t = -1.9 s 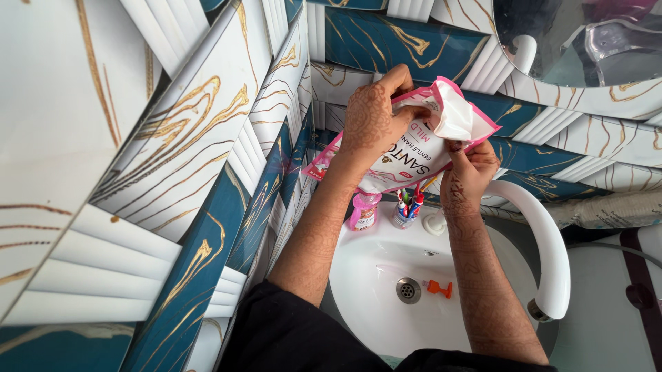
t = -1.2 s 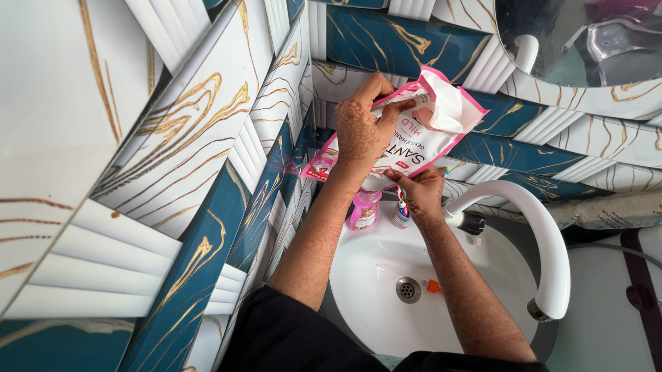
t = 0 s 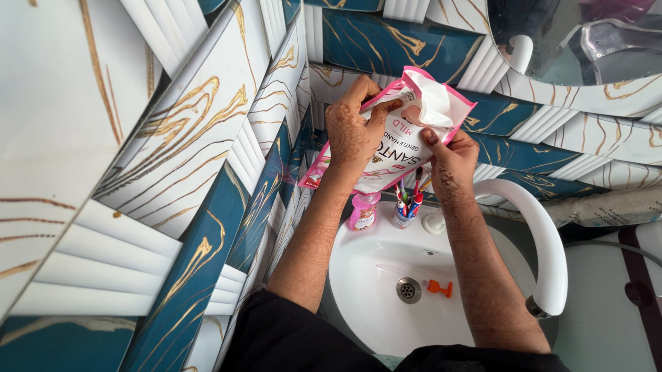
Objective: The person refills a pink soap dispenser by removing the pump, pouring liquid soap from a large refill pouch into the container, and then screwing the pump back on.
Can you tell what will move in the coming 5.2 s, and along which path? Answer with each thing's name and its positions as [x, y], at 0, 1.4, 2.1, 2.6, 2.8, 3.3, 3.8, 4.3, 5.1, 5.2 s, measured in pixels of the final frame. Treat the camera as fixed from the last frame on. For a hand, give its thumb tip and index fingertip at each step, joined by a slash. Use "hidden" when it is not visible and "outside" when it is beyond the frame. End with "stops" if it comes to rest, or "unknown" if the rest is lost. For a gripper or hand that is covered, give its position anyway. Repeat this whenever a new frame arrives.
pink and white soap refill pouch: [398, 136] [373, 108] [360, 156] [351, 198] [377, 211] [410, 221] [440, 244] [455, 312] [442, 358] [442, 362]
pink soap dispenser bottle: [363, 211] [359, 198] [391, 232] [403, 252] [401, 258] [404, 274] [408, 283] [412, 291] [420, 303] [420, 304]
left hand: [384, 102]/[377, 99] [333, 99]/[319, 103] [328, 153]/[316, 153] [315, 186]/[304, 193] [342, 183]/[328, 185] [382, 187]/[365, 187] [410, 212]/[394, 208] [424, 286]/[409, 275] [420, 334]/[409, 326] [418, 339]/[408, 332]
right hand: [426, 134]/[428, 128] [352, 216]/[364, 195] [373, 229]/[385, 218] [388, 254]/[399, 246] [386, 258]/[397, 247] [389, 273]/[400, 261] [391, 278]/[401, 262] [405, 294]/[413, 279] [405, 312]/[414, 296] [405, 311]/[414, 296]

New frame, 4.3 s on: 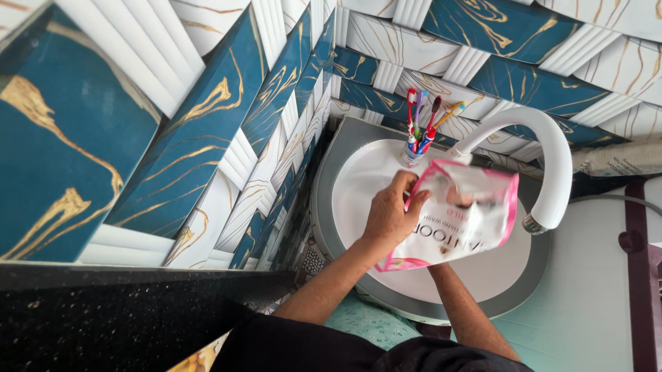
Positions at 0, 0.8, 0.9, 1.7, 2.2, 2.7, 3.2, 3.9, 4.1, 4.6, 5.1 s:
pink and white soap refill pouch: [455, 217] [436, 258] [435, 261] [455, 284] [452, 338] [449, 339] [453, 350] [492, 209] [502, 190] [502, 171] [477, 157]
pink soap dispenser bottle: [414, 210] [421, 221] [422, 222] [421, 221] [420, 249] [413, 242] [422, 249] [431, 246] [431, 237] [430, 226] [432, 238]
left hand: [429, 192]/[415, 182] [418, 237]/[409, 230] [415, 240]/[407, 234] [449, 263]/[462, 264] [464, 327]/[478, 332] [461, 327]/[481, 334] [465, 339]/[485, 342] [433, 156]/[428, 146] [441, 144]/[438, 133] [443, 132]/[437, 121] [409, 120]/[402, 108]
right hand: [405, 222]/[415, 209] [403, 237]/[413, 223] [403, 236]/[413, 223] [405, 245]/[419, 232] [410, 252]/[426, 243] [410, 251]/[428, 243] [407, 244]/[427, 237] [409, 236]/[437, 222] [407, 229]/[434, 215] [410, 221]/[429, 203] [419, 224]/[428, 209]

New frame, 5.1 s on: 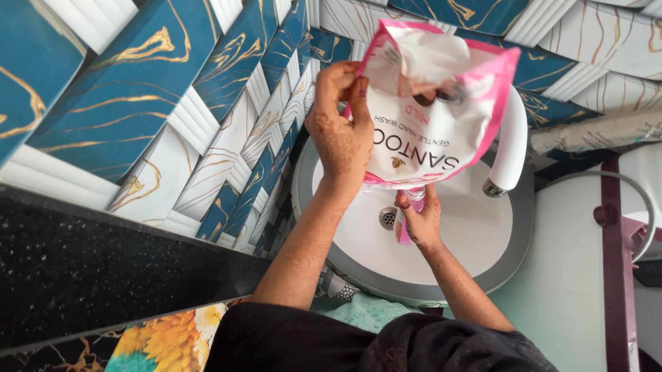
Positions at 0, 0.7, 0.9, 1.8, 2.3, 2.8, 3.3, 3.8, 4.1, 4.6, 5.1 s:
pink and white soap refill pouch: [429, 112] [474, 121] [480, 137] [443, 110] [371, 130] [374, 164] [377, 158] [376, 176] [371, 193] [359, 205] [370, 211]
pink soap dispenser bottle: [411, 210] [393, 215] [386, 214] [383, 212] [366, 220] [375, 221] [375, 218] [379, 229] [378, 241] [395, 231] [416, 212]
left hand: [364, 80]/[354, 68] [423, 77]/[448, 56] [457, 85]/[488, 53] [369, 208]/[333, 164] [360, 162]/[370, 158] [367, 173]/[373, 184] [371, 183]/[372, 187] [374, 201]/[376, 203] [374, 215]/[372, 218] [357, 227]/[358, 225] [349, 225]/[327, 203]
right hand: [397, 196]/[407, 182] [378, 199]/[397, 190] [383, 195]/[390, 190] [407, 182]/[401, 185] [382, 188]/[382, 184] [365, 199]/[388, 178] [363, 203]/[390, 179] [371, 214]/[391, 195] [367, 230]/[384, 208] [382, 227]/[396, 212] [407, 207]/[416, 195]

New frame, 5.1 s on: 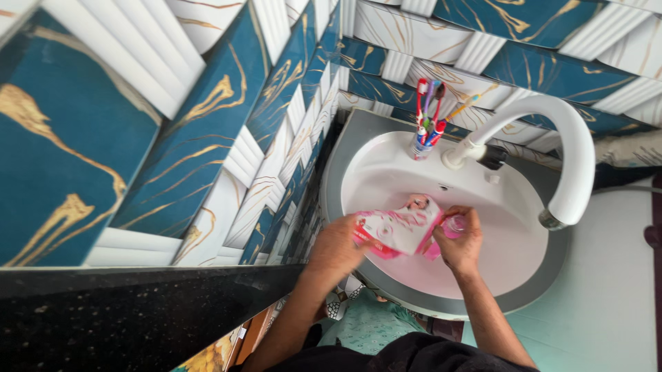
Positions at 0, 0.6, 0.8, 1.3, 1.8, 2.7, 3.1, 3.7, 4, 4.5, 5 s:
pink soap dispenser bottle: [448, 231] [347, 221] [340, 234] [330, 227] [362, 199] [389, 217] [401, 228] [374, 224] [362, 222] [356, 217] [365, 212]
left hand: [380, 245]/[357, 220] [359, 233]/[340, 207] [353, 233]/[336, 215] [343, 232]/[327, 209] [368, 215]/[355, 187] [396, 236]/[385, 207] [400, 248]/[388, 215] [377, 239]/[363, 210] [370, 232]/[355, 207] [365, 228]/[350, 205] [371, 223]/[357, 199]
right hand: [438, 226]/[449, 215] [386, 114]/[355, 119] [364, 97]/[348, 113] [376, 94]/[348, 94] [450, 136]/[394, 123] [433, 231]/[440, 194] [412, 234]/[420, 204] [404, 188]/[403, 172] [360, 157]/[384, 138] [369, 168]/[362, 158] [375, 220]/[371, 193]

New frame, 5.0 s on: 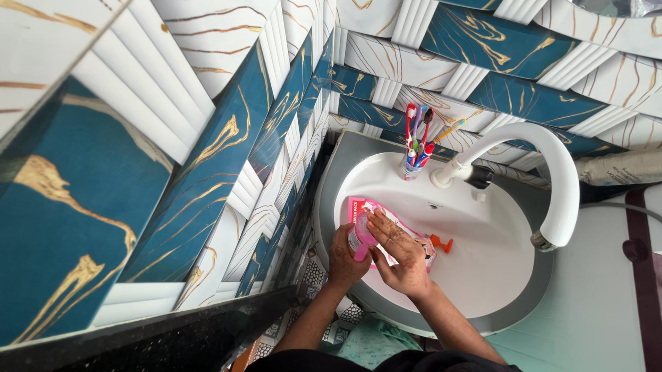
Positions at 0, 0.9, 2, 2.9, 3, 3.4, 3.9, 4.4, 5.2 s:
pink and white soap refill pouch: [398, 232] [398, 232] [398, 232] [398, 232] [398, 232] [398, 232] [409, 237] [424, 253] [443, 253]
left hand: [368, 247]/[354, 224] [368, 247]/[353, 223] [367, 245]/[353, 221] [367, 248]/[353, 224] [368, 250]/[354, 225] [364, 247]/[350, 226] [359, 248]/[347, 229] [360, 253]/[350, 230] [358, 256]/[351, 234]
right hand: [374, 247]/[370, 222] [383, 200]/[374, 190] [360, 178]/[358, 142] [390, 255]/[376, 224] [400, 260]/[385, 232] [388, 279]/[395, 232] [435, 251]/[429, 237] [452, 251]/[453, 246] [467, 272]/[470, 269]

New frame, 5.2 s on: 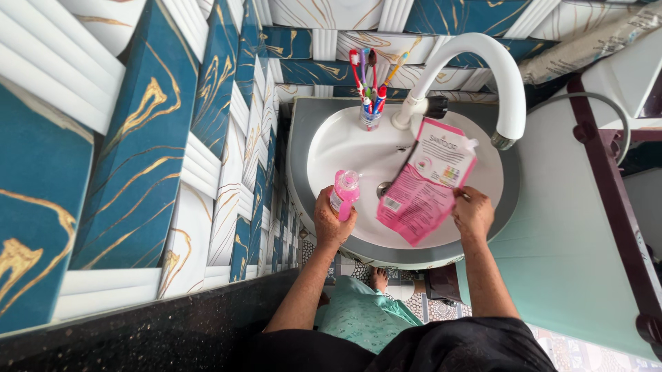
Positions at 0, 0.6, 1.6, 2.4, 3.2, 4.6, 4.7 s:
pink and white soap refill pouch: [429, 181] [378, 163] [380, 129] [361, 152] [355, 153] [389, 158] [389, 158]
pink soap dispenser bottle: [344, 194] [349, 193] [350, 193] [346, 197] [346, 200] [382, 193] [383, 194]
left hand: [351, 207]/[339, 188] [354, 206]/[338, 185] [354, 206]/[339, 185] [353, 210]/[339, 189] [352, 214]/[339, 191] [400, 199]/[398, 187] [401, 200]/[401, 185]
right hand: [456, 193]/[457, 190] [428, 177]/[400, 178] [401, 160]/[401, 148] [387, 174]/[394, 153] [357, 185]/[365, 174] [394, 187]/[392, 171] [394, 187]/[394, 170]

